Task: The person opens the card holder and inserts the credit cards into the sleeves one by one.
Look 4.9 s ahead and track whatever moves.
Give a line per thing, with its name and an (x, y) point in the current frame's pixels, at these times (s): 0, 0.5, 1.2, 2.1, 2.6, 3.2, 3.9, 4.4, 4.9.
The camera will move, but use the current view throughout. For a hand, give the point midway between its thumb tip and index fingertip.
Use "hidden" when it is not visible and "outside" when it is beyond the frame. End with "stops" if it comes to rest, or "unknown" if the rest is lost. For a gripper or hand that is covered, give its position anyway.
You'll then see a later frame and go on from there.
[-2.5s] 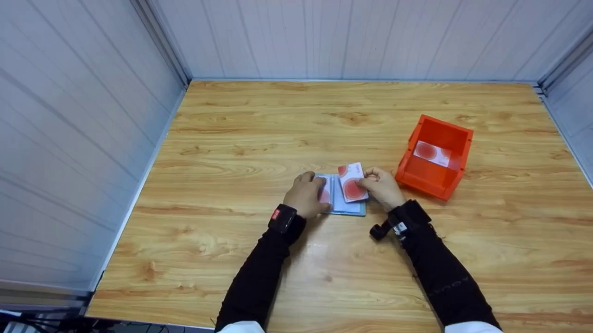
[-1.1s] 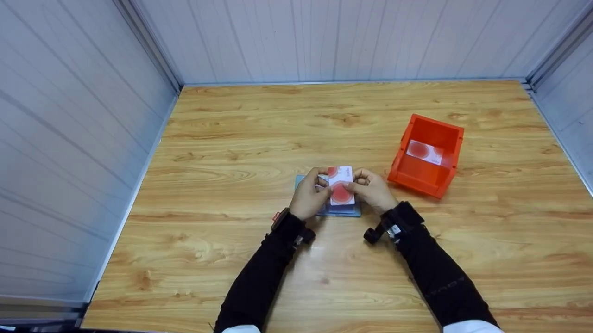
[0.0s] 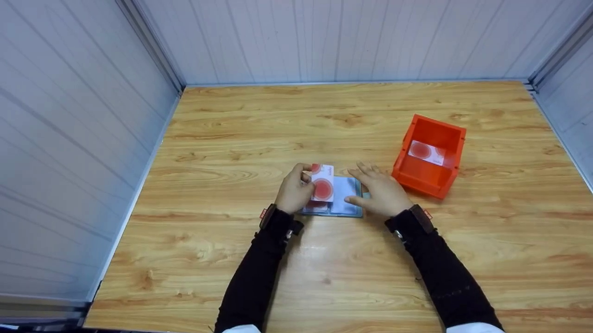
white and red credit card: (322, 183) (321, 188) (326, 194) (340, 194) stops
left hand: (310, 175) (309, 177) (313, 185) (326, 186) (329, 187) (320, 197) stops

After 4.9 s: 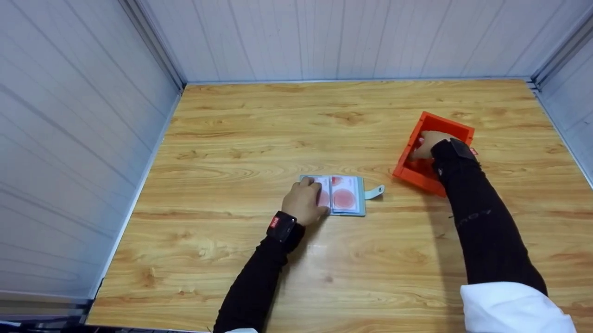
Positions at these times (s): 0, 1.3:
right hand: (412, 143) (425, 160)

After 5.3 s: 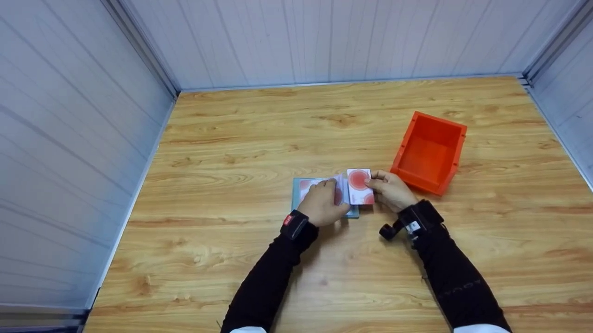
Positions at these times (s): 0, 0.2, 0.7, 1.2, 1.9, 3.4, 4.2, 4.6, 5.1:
white and red credit card: (340, 190) (332, 191) (314, 195) (313, 196) hidden hidden hidden hidden hidden
white and red credit card: (360, 187) (359, 187) (358, 187) (345, 192) (332, 194) (317, 195) stops
left hand: (337, 191) (328, 183) (304, 179) (299, 182) (298, 183) (299, 183) (302, 183) (300, 185) (302, 191)
right hand: (362, 179) (362, 179) (362, 180) (349, 185) (335, 188) (323, 188) (327, 186) (334, 182) (339, 197)

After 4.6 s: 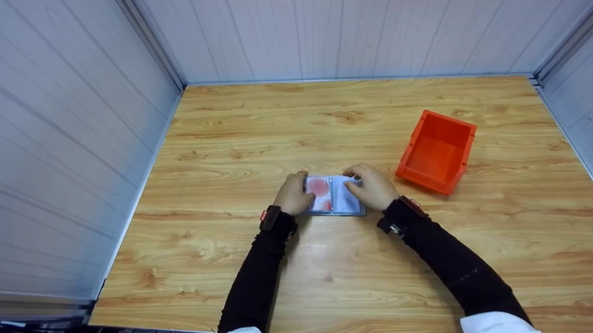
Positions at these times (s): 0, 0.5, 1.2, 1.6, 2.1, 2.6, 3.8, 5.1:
light blue card holder: (333, 195) (333, 196) (334, 195) (338, 194) (350, 193) stops
left hand: (306, 182) (309, 188) (310, 187) (318, 182) (351, 191) (357, 199) (344, 196) (344, 196)
right hand: (341, 179) (346, 194) (348, 196) (359, 193) (357, 192) (362, 193) (367, 191) (351, 189)

